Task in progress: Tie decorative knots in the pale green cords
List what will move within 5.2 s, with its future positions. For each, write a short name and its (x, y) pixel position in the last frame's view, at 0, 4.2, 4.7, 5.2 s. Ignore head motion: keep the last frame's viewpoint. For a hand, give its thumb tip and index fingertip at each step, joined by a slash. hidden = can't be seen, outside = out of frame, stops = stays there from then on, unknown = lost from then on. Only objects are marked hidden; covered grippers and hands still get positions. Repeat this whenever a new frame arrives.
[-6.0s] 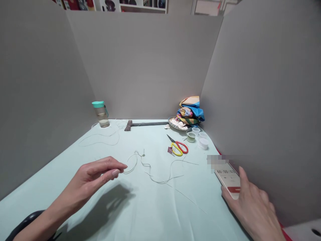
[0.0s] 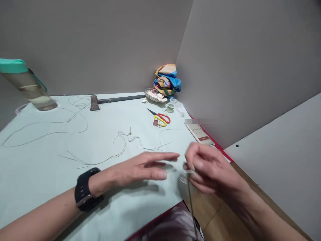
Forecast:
loose bundle of pale green cords: (189, 181) (86, 133) stops
left hand: (170, 172)/(179, 162) (110, 188)/(111, 196) (120, 194)/(124, 205) outside/(198, 234)

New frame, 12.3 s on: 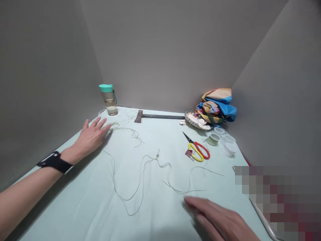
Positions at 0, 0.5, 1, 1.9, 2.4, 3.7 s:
left hand: (114, 136)/(117, 127) (122, 139)/(126, 132) (139, 147)/(148, 145) (149, 155)/(155, 152) (149, 155)/(157, 148) (202, 126)/(202, 124)

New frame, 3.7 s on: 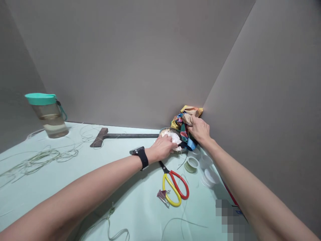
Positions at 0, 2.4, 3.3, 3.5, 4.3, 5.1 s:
crumpled multicolored bag: (188, 124) (152, 98) (181, 117) (187, 121) (181, 158) (181, 158)
crumpled white tissue: (173, 139) hidden hidden (169, 105) (180, 117) (180, 117)
light gray scrunched cloth: hidden (189, 120) (208, 104) (203, 105) (175, 136) hidden
light gray scrunched cloth: hidden (193, 119) (219, 103) (210, 104) (191, 137) hidden
left hand: (179, 150)/(180, 146) (142, 100)/(142, 101) unknown
right hand: (186, 124)/(189, 120) (187, 120)/(189, 118) (210, 99)/(214, 94) (203, 103)/(205, 88) (180, 113)/(176, 119) unknown

